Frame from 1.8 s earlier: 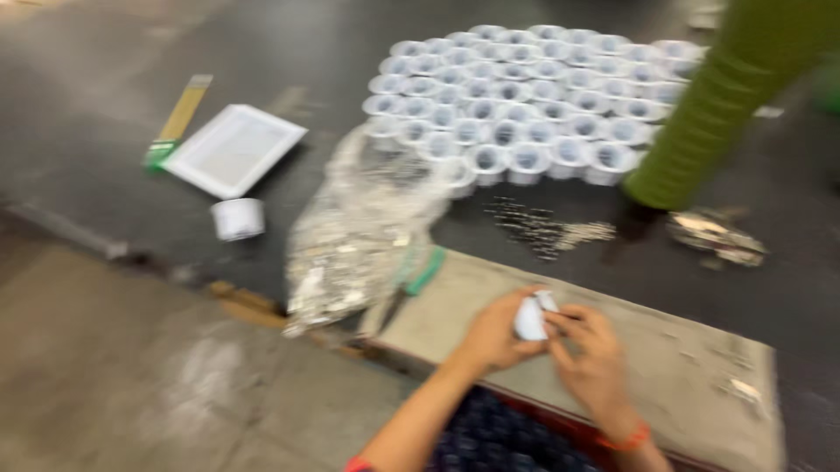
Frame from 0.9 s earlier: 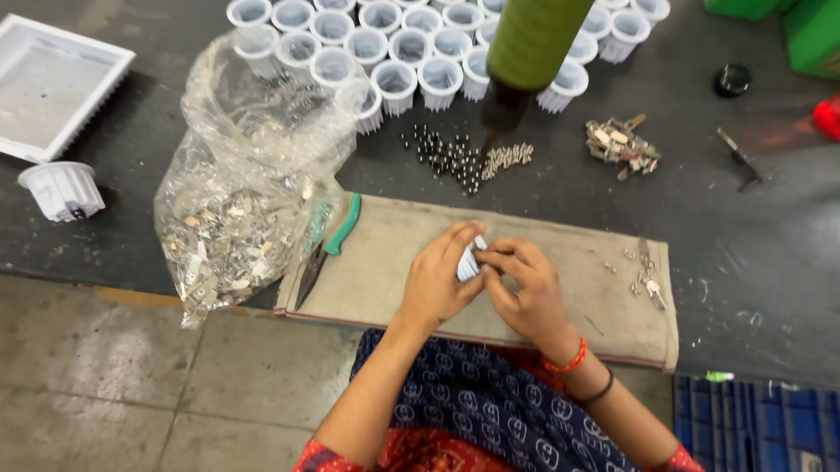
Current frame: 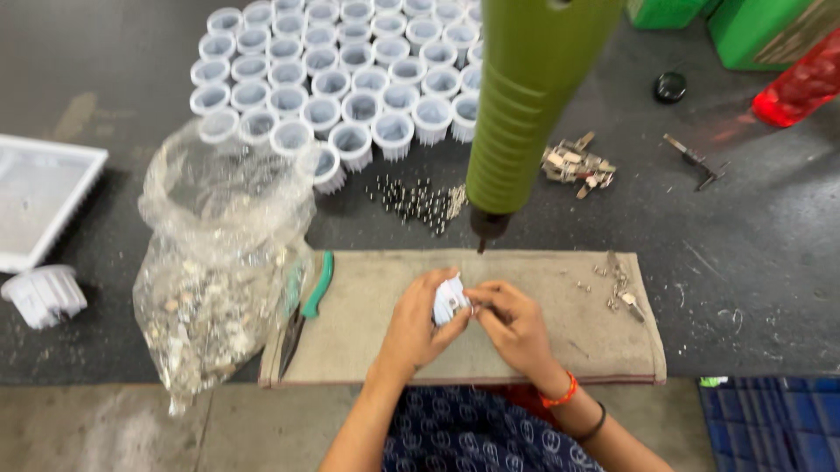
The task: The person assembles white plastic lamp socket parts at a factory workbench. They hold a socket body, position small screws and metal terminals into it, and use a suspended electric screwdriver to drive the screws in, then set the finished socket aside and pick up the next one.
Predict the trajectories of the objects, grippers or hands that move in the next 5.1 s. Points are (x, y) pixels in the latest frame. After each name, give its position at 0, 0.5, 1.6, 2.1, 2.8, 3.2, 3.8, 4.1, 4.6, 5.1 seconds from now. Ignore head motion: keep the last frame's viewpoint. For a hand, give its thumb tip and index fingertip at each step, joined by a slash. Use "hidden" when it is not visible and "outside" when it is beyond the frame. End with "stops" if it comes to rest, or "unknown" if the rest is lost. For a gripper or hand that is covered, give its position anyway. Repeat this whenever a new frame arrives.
green electric screwdriver: (528, 105) (528, 105) (528, 105) (528, 105) (528, 105) (528, 105) (528, 105) (528, 105) (531, 103) (624, 163)
right hand: (479, 311)/(468, 295) (592, 245)/(585, 243) (484, 190)/(479, 183) (498, 206)/(479, 182) (470, 309)/(468, 301) (470, 297)/(469, 290) (468, 297)/(470, 293) (473, 295)/(475, 290) (508, 196)/(515, 110) (503, 225)/(517, 209)

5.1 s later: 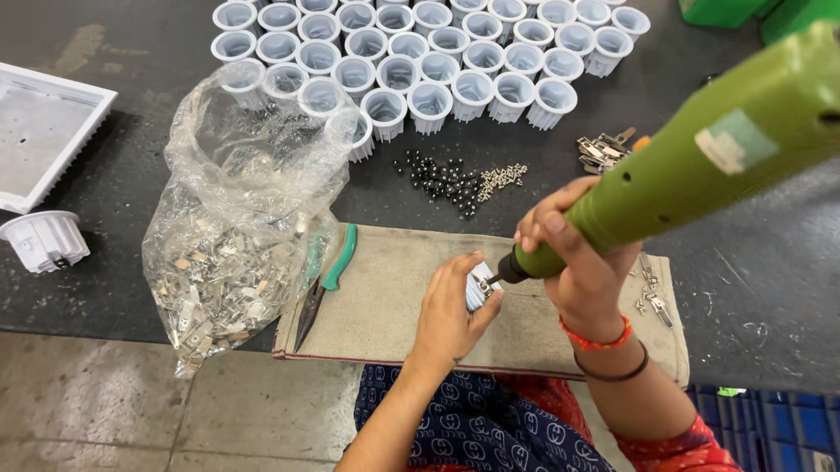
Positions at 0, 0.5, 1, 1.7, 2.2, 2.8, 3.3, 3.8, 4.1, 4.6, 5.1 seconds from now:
green electric screwdriver: (682, 164) (680, 203) (683, 205) (689, 240) (693, 279) (693, 110) (630, 51) stops
white plastic socket body: (480, 286) (480, 286) (478, 283) (469, 274) (458, 260) (475, 284) (501, 299) (612, 197) (680, 41) (728, 10) (728, 10)
white plastic socket body: hidden hidden hidden hidden hidden hidden hidden (342, 143) (342, 143) (407, 200) (476, 260)
small metal clip: (484, 286) (485, 285) (485, 286) (492, 288) (503, 294) (492, 283) (487, 285) hidden hidden hidden hidden
left hand: (499, 295)/(477, 255) (500, 294)/(479, 255) (500, 295)/(479, 254) (506, 298)/(485, 256) (518, 304)/(495, 259) (503, 302)/(465, 237) (493, 307)/(470, 251) (529, 315)/(497, 247) (502, 318)/(474, 268) (418, 142)/(402, 109) (455, 255)/(449, 262)
right hand: (550, 216)/(566, 201) (561, 229)/(580, 215) (547, 239)/(566, 225) (556, 249)/(578, 234) (577, 269)/(602, 247) (572, 221)/(576, 182) (492, 303)/(501, 283) (568, 218)/(577, 198) (640, 37)/(667, 46) (601, 237)/(593, 214) (662, 214)/(741, 12)

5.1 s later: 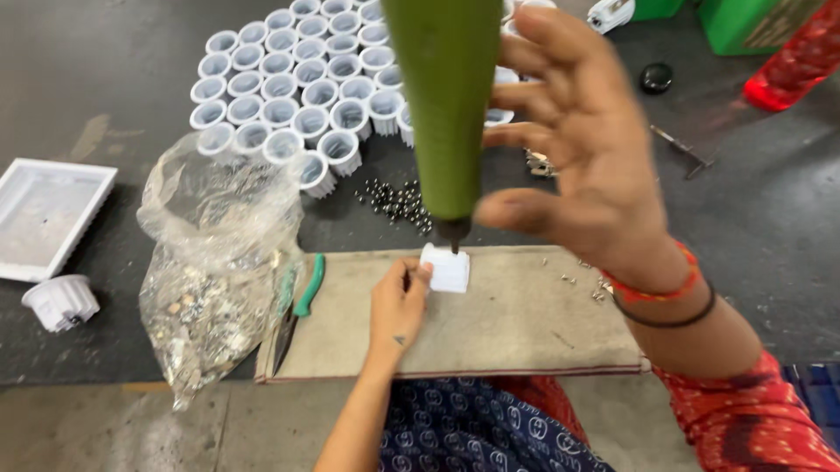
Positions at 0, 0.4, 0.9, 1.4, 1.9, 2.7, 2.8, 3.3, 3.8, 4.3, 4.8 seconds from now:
green electric screwdriver: (444, 98) (485, 102) (548, 130) (561, 158) (558, 173) (568, 170) (570, 166) (576, 175) (574, 183) (571, 188) (536, 186)
white plastic socket body: (446, 269) (444, 295) (450, 291) (455, 298) (434, 298) (434, 298) (434, 298) (434, 298) (455, 298) stops
left hand: (427, 267)/(425, 274) (426, 268)/(433, 273) (478, 303)/(446, 266) (471, 319)/(455, 269) (377, 327)/(372, 248) (237, 196)/(131, 162) (246, 190)/(131, 152) (471, 325)/(425, 249) (487, 322)/(458, 277) stops
right hand: (495, 208)/(533, 32) (468, 130)/(476, 64) (470, 209)/(481, 166) (488, 229)/(490, 203) (479, 244)/(482, 216) (490, 244)/(489, 215) (490, 245)/(489, 215) (494, 246)/(495, 220) (500, 245)/(503, 218) (496, 255)/(500, 227) (466, 245)/(474, 218)

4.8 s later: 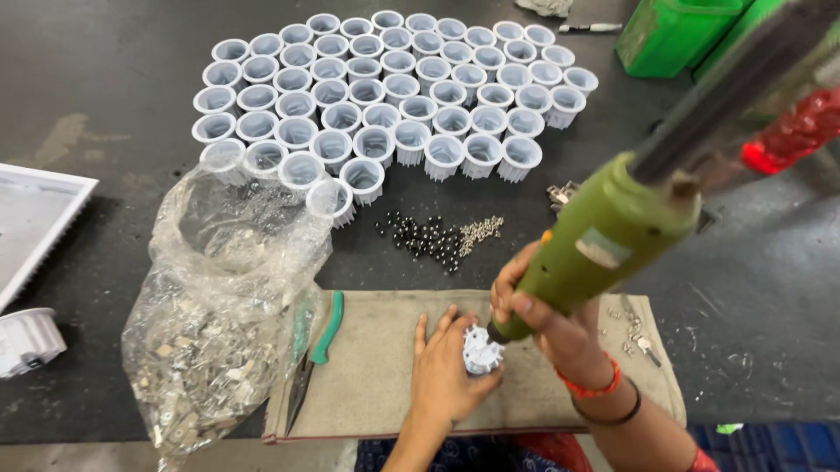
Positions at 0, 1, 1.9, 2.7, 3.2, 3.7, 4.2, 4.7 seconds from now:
green electric screwdriver: (597, 243) (611, 230) (621, 162) (614, 198) (610, 193) (620, 196) stops
left hand: (497, 368)/(471, 316) (497, 372)/(484, 310) (376, 235)/(373, 236) (476, 349)/(474, 337) (476, 348)/(472, 338) (470, 354)/(473, 339) (476, 350)/(477, 336) (481, 342)/(475, 331)
right hand: (516, 298)/(518, 267) (515, 296)/(517, 265) (545, 255)/(550, 219) (538, 275)/(547, 239) (527, 282)/(537, 243) stops

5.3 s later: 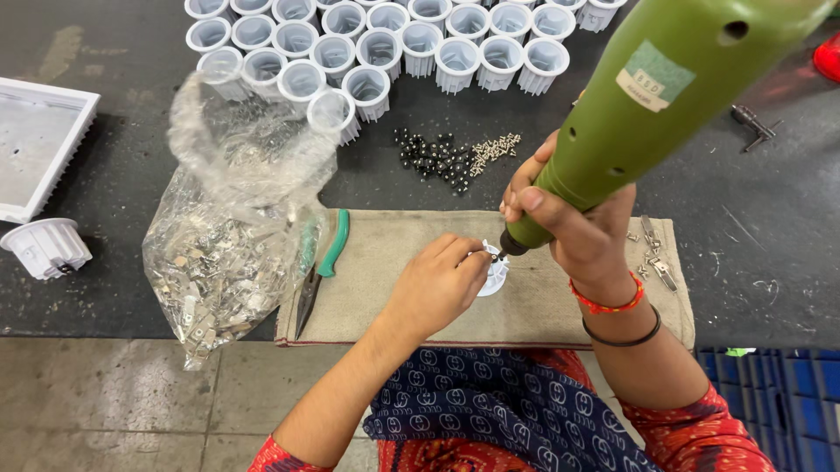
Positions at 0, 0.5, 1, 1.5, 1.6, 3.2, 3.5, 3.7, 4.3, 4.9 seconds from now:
green electric screwdriver: (643, 105) (643, 108) (651, 125) (662, 119) (659, 120) (594, 121) (680, 90) (697, 130) (663, 156) (654, 152)
left hand: (485, 271)/(485, 258) (488, 272)/(487, 261) (488, 268)/(487, 261) (509, 289)/(474, 231) (509, 287)/(477, 234) unknown
right hand: (530, 193)/(543, 158) (524, 197)/(542, 162) (521, 202)/(543, 169) (535, 190)/(552, 159) (534, 193)/(552, 163) (588, 57)/(574, 60) (645, 126)/(645, 114) (614, 164)/(620, 142) (568, 206)/(580, 177) (548, 197)/(577, 176)

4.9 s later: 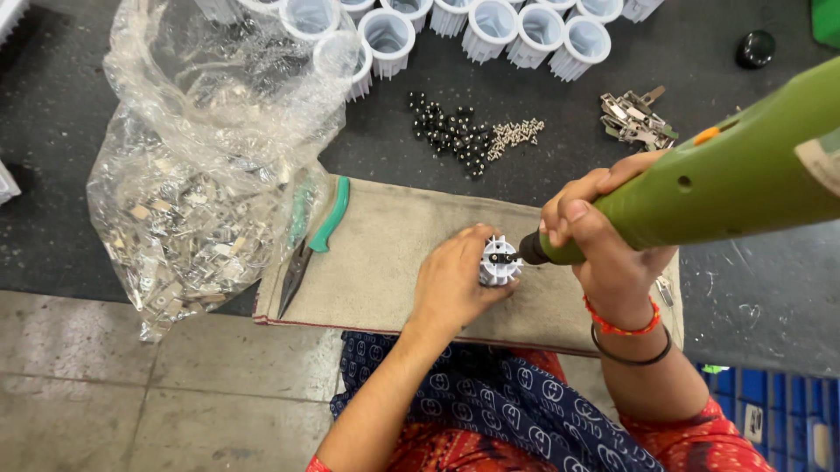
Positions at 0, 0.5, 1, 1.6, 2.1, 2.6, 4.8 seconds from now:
green electric screwdriver: (709, 177) (737, 141) (704, 141) (586, 133) outside stops
white plastic socket body: (499, 262) (476, 255) (479, 257) (459, 260) (451, 251) (460, 252) (460, 252)
small black terminal block: (500, 258) (488, 247) hidden hidden hidden hidden hidden
left hand: (513, 282)/(495, 237) (471, 284)/(478, 222) (487, 277)/(480, 231) (468, 279)/(456, 225) (456, 273)/(450, 215) (466, 282)/(446, 201) (34, 381)/outside
right hand: (577, 204)/(611, 187) (609, 191)/(635, 163) (546, 198)/(573, 170) (493, 196)/(501, 184) (756, 50)/outside outside/(834, 83) (638, 213)/(629, 214)

